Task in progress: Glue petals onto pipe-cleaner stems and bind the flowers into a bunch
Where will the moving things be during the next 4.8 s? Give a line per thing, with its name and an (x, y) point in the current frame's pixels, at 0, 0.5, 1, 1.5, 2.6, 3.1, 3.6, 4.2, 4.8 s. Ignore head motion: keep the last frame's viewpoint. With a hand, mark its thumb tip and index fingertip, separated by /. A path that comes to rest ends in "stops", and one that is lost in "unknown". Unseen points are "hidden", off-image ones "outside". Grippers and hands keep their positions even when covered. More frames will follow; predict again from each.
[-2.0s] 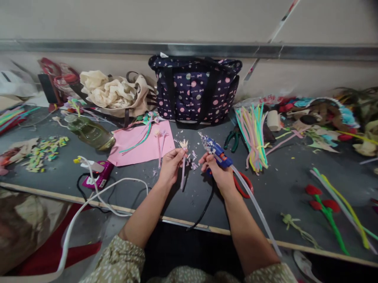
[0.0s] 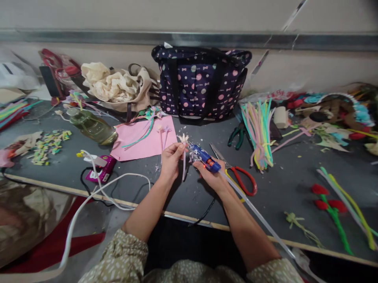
blue hot glue gun: (206, 159) (204, 159) (221, 144) (202, 136) (206, 138) (212, 146) (215, 146) (225, 143) (220, 143)
pink pipe-cleaner flower with pale petals: (184, 154) (184, 153) (176, 151) (170, 146) (179, 152) (185, 155) (183, 156) (186, 159) (188, 166)
left hand: (186, 145)/(186, 149) (185, 144)/(185, 150) (177, 140)/(177, 143) (172, 139)/(175, 142) (181, 142)/(183, 146) (197, 153)/(195, 153) (196, 151)/(192, 154) (194, 150)/(197, 156) (199, 156)/(201, 164)
right hand: (194, 163)/(199, 168) (193, 164)/(199, 168) (208, 150)/(211, 152) (197, 144)/(201, 141) (194, 145)/(200, 145) (196, 151)/(203, 149) (198, 151)/(201, 152) (207, 148)/(211, 149) (206, 150)/(211, 150)

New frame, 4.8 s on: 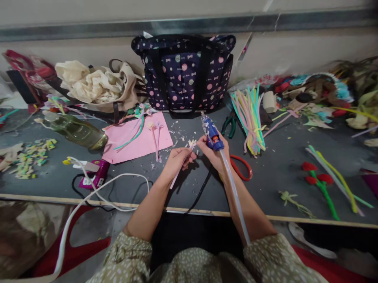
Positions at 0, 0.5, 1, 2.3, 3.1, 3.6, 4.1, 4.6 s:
blue hot glue gun: (212, 134) (209, 135) (209, 135) (207, 136) (211, 134) (212, 134) (199, 146) (199, 148)
pink pipe-cleaner flower with pale petals: (184, 160) (184, 162) (184, 162) (186, 159) (184, 155) (183, 155) (175, 151) (175, 151)
left hand: (193, 149)/(196, 157) (194, 151)/(196, 159) (194, 151)/(196, 159) (195, 148)/(193, 153) (191, 145)/(189, 150) (190, 145)/(189, 149) (177, 139)/(178, 143) (177, 139)/(178, 143)
right hand: (199, 142)/(204, 141) (198, 144)/(203, 142) (198, 145)/(202, 142) (198, 144)/(202, 142) (197, 141)/(201, 142) (199, 141)/(201, 142) (192, 154)/(192, 152) (193, 157)/(193, 155)

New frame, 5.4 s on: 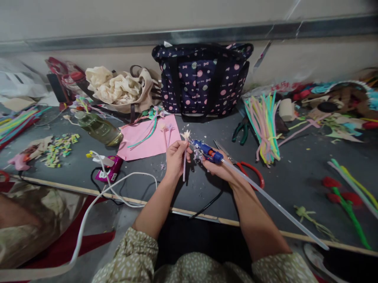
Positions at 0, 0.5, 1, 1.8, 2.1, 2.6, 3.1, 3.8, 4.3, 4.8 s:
blue hot glue gun: (209, 152) (210, 152) (224, 140) (225, 138) (222, 140) (222, 141) (232, 137) (217, 146) (212, 147) (212, 148)
pink pipe-cleaner flower with pale petals: (185, 153) (185, 153) (187, 155) (194, 164) (193, 164) (194, 165) (194, 157) (186, 150) stops
left hand: (188, 141)/(188, 146) (188, 142)/(188, 146) (192, 144)/(192, 148) (206, 153)/(205, 159) (206, 154)/(206, 159) (207, 155)/(206, 160) (201, 149)/(199, 150) (189, 142)/(187, 145) stops
right hand: (204, 162)/(204, 160) (205, 163)/(204, 160) (209, 149)/(212, 149) (210, 145)/(215, 145) (210, 147)/(213, 147) (210, 147)/(213, 147) (219, 140)/(217, 140) (205, 150)/(204, 152) (199, 152)/(202, 156) (199, 153)/(203, 157)

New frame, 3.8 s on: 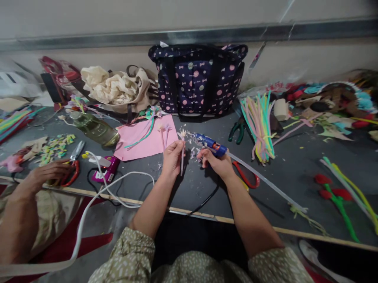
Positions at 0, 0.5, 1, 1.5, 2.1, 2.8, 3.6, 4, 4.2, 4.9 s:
blue hot glue gun: (213, 145) (208, 147) (208, 147) (208, 147) (208, 148) (211, 143) (213, 141) (222, 139) (221, 139) (206, 144)
pink pipe-cleaner flower with pale petals: (182, 150) (183, 150) (183, 151) (183, 151) (183, 150) (181, 150) (180, 149) (190, 156) (192, 156) (179, 151)
left hand: (186, 142)/(184, 145) (186, 142)/(184, 145) (186, 142)/(184, 145) (186, 142)/(184, 145) (186, 142)/(184, 146) (184, 141)/(182, 143) (183, 141)/(181, 144) (195, 147)/(193, 148) (197, 149)/(195, 150) (179, 140)/(178, 143)
right hand: (201, 149)/(201, 152) (196, 151)/(199, 156) (196, 152)/(200, 156) (196, 153)/(199, 156) (196, 154)/(202, 160) (207, 150)/(209, 148) (206, 148)/(210, 148) (206, 143)/(210, 143) (206, 143)/(208, 143) (200, 153)/(204, 150)

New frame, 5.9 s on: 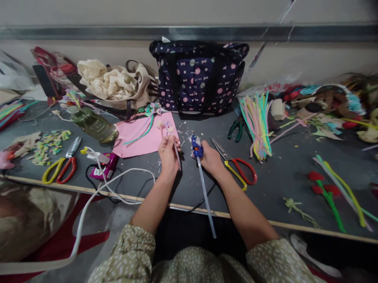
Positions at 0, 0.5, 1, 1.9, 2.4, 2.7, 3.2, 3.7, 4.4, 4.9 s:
blue hot glue gun: (197, 147) (208, 140) (206, 141) (218, 138) (229, 135) (228, 136) (227, 137) (225, 136) (222, 136) (212, 144)
pink pipe-cleaner flower with pale petals: (175, 146) (180, 147) (179, 147) (192, 152) (192, 153) (194, 155) (195, 157) (195, 157) (190, 150) (185, 146)
left hand: (175, 135)/(174, 139) (180, 136)/(180, 139) (180, 136)/(179, 140) (197, 144)/(195, 146) (198, 145)/(196, 148) (201, 147)/(199, 151) (202, 148)/(201, 151) (203, 148)/(202, 152) (196, 143)/(192, 144) (187, 139)/(185, 139)
right hand: (198, 154)/(199, 149) (199, 149)/(203, 147) (198, 150)/(202, 147) (204, 143)/(207, 144) (210, 140)/(217, 139) (209, 141)/(216, 141) (208, 141)/(212, 142) (207, 141)/(209, 141) (210, 138)/(209, 140) (201, 148)/(200, 149)

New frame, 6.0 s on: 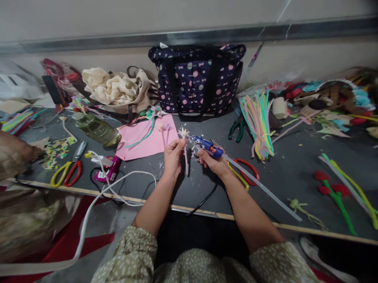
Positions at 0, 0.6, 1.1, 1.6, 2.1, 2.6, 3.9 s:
blue hot glue gun: (209, 148) (207, 148) (207, 148) (217, 140) (204, 139) (208, 134) (228, 135)
pink pipe-cleaner flower with pale petals: (185, 149) (186, 148) (186, 148) (183, 148) (178, 148) (181, 148) (193, 156)
left hand: (186, 141)/(186, 141) (186, 141)/(186, 142) (186, 141)/(186, 142) (184, 140)/(183, 141) (178, 138)/(179, 140) (182, 140)/(183, 142) (199, 148)/(197, 151)
right hand: (197, 151)/(200, 157) (195, 153)/(202, 161) (195, 154)/(203, 161) (204, 144)/(208, 149) (201, 146)/(203, 143) (199, 142)/(203, 141) (212, 141)/(216, 141)

